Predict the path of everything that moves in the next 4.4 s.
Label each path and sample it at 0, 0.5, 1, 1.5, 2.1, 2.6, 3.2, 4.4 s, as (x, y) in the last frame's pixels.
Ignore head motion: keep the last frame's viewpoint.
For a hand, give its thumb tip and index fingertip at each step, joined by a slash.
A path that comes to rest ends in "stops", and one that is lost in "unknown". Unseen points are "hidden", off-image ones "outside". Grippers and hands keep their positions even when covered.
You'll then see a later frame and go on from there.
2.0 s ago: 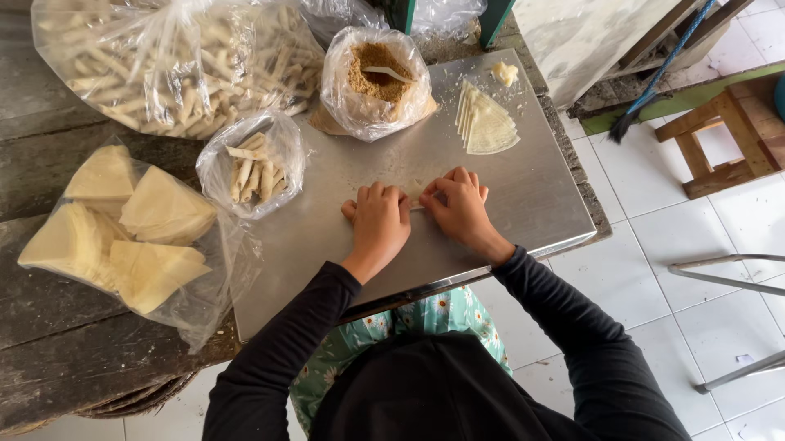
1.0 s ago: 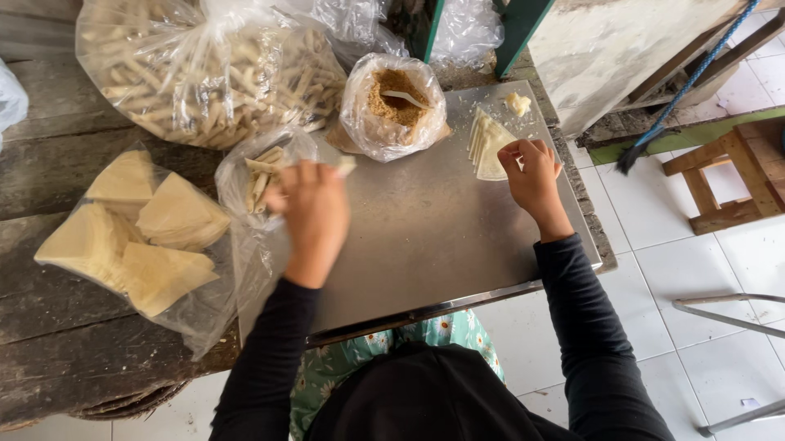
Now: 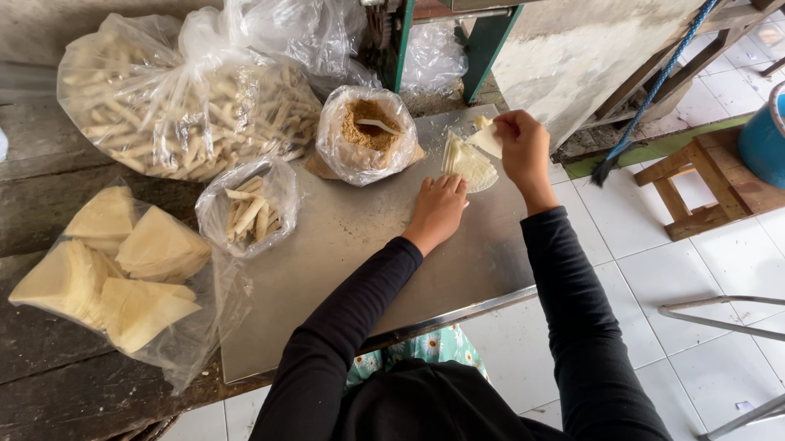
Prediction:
small plastic spoon: (377, 124) (377, 124) (367, 109) (402, 109) (420, 214) (426, 229) (374, 122) (374, 122)
triangular pastry wrapper: (486, 140) (406, 221) (404, 219) (406, 219) (406, 218) (407, 219) (405, 216) (401, 206)
left hand: (468, 198)/(465, 179) (400, 204)/(390, 204) (388, 229)/(382, 210) (390, 229)/(386, 210) (389, 228)/(384, 205) (390, 228)/(385, 207) (397, 221)/(390, 207) (401, 236)/(396, 227)
right hand: (501, 125)/(500, 121) (402, 147)/(403, 123) (380, 105)/(378, 104) (443, 92)/(430, 97) (443, 219)/(438, 215) (448, 248)/(440, 240) (394, 142)/(399, 119) (411, 228)/(413, 214)

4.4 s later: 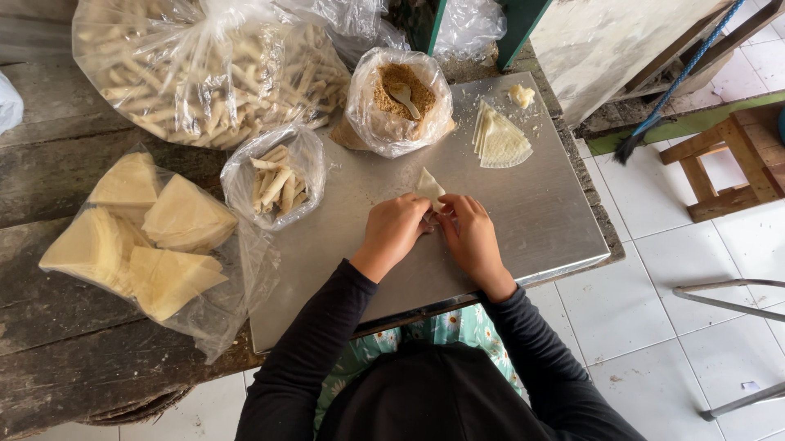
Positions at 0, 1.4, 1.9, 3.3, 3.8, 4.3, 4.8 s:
triangular pastry wrapper: hidden hidden hidden hidden (499, 135) (510, 126) (446, 193)
left hand: (429, 224)/(424, 214) (427, 203)/(420, 200) (428, 198)/(419, 197) (295, 179)/(277, 176) (464, 173)/(480, 160) (466, 178)/(473, 161) (429, 194)/(427, 183)
right hand: (441, 216)/(443, 202) (436, 203)/(438, 195) (434, 198)/(436, 190) (489, 172)/(495, 156) (494, 164)/(493, 160) (522, 111)/(521, 109) (418, 129)/(425, 110)

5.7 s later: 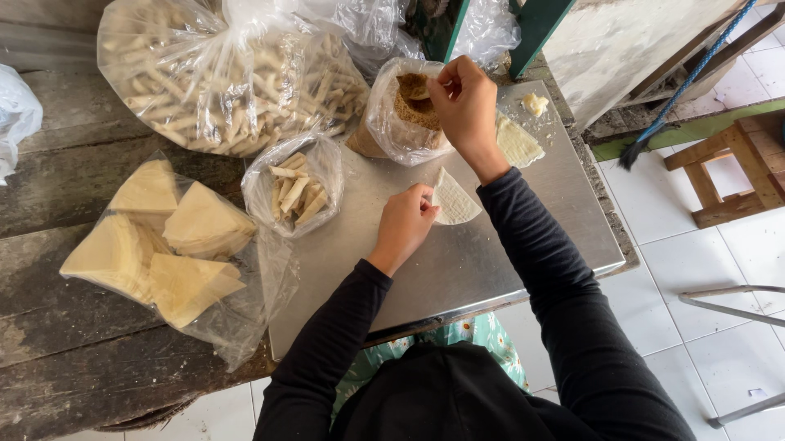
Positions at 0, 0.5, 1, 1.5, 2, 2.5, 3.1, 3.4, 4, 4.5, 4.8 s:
small plastic spoon: (427, 89) (428, 91) (429, 92) (438, 97) (483, 123) (463, 205) (488, 193) (444, 89) (419, 104) stops
right hand: (434, 82)/(446, 83) (434, 90)/(430, 82) (440, 80)/(439, 85) (460, 81)/(452, 83) (539, 115)/(522, 117) (495, 209)/(488, 206) (517, 203)/(512, 204) (484, 124)/(481, 113) (478, 207)/(484, 205) (474, 206)/(479, 205) (455, 217)/(455, 206)

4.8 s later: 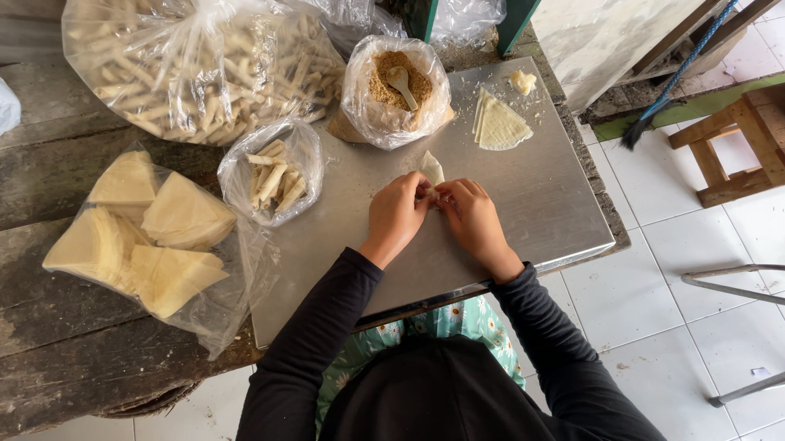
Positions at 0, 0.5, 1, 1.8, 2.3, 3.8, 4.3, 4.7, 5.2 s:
triangular pastry wrapper: (432, 176) (431, 176) (429, 176) (429, 176) (428, 179) (427, 193) (431, 189) (431, 187) (430, 183)
left hand: (429, 196)/(427, 186) (426, 198)/(423, 194) (426, 183)/(420, 181) (428, 179)/(423, 178) (427, 177)/(421, 178) (426, 195)/(418, 187) (422, 190)/(424, 190) stops
right hand: (439, 200)/(439, 188) (435, 208)/(431, 192) (432, 181)/(437, 177) (434, 182)/(438, 175) (434, 180)/(438, 174) (442, 198)/(433, 194) (460, 198)/(433, 184) stops

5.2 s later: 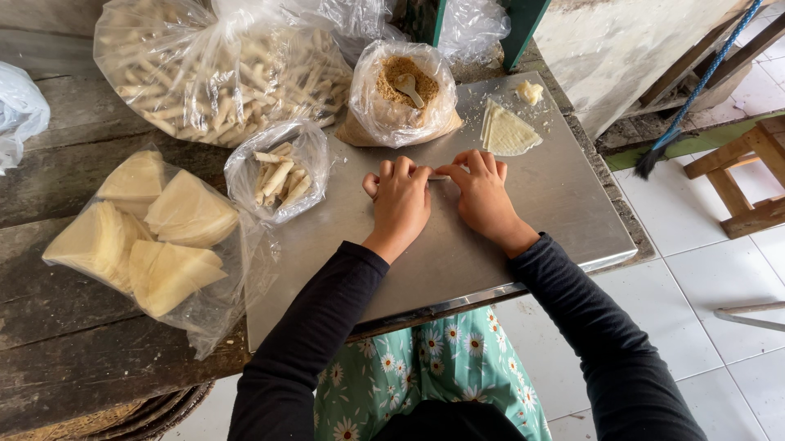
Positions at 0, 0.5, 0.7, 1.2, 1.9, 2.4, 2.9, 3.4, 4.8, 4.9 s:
small plastic spoon: (408, 88) (408, 88) (408, 88) (408, 88) (408, 88) (408, 88) (408, 88) (408, 88) (460, 93) (468, 123)
triangular pastry wrapper: hidden hidden hidden hidden hidden (496, 130) (479, 146) (440, 180) (440, 191) (440, 190)
small plastic bag of rolled pastries: (277, 172) (277, 172) (277, 172) (277, 172) (260, 166) (265, 174) stops
left hand: (424, 189)/(431, 176) (427, 180)/(428, 168) (432, 173)/(423, 170) (283, 162)/(261, 181) (320, 209)/(296, 174) (348, 165)/(338, 139) (412, 181)/(408, 178) (429, 194)/(406, 187) (421, 193)/(416, 187) (418, 193)/(415, 187)
right hand: (469, 189)/(437, 170) (471, 188)/(435, 164) (472, 180)/(445, 148) (506, 127)/(500, 115) (510, 126)/(507, 119) (498, 142)/(498, 141) (479, 135)/(478, 131) (416, 106)/(429, 90) (509, 78)/(493, 82) (517, 108)/(501, 111)

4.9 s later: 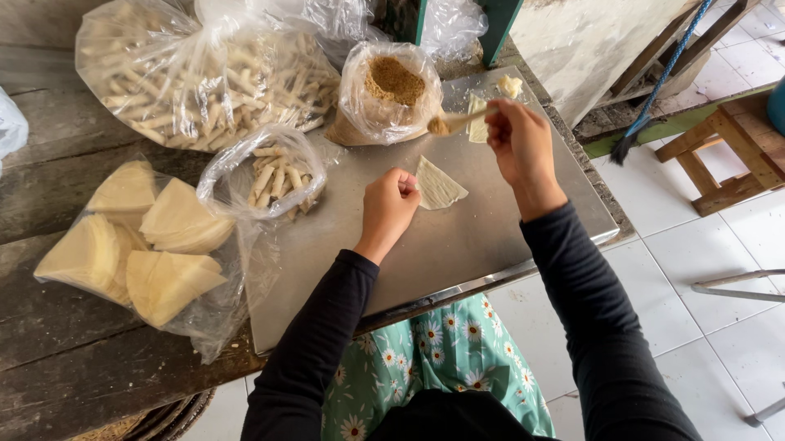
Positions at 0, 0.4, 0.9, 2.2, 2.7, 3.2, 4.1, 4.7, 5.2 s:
small plastic spoon: (459, 120) (454, 176) (446, 188) (389, 89) stops
left hand: (416, 191)/(413, 185) (416, 192)/(412, 182) (411, 191)/(411, 182) (431, 190)/(422, 189) (435, 195)/(430, 194) (425, 199)/(426, 195) (429, 187)/(425, 192) (427, 189)/(421, 194) (430, 183)/(420, 182)
right hand: (507, 104)/(492, 107) (491, 160)/(479, 161) (476, 194)/(469, 190) (456, 168)/(460, 160) (454, 186)/(457, 182) (442, 204)/(437, 190) (438, 187)/(438, 184) (441, 198)/(443, 186) (434, 182)/(437, 177)

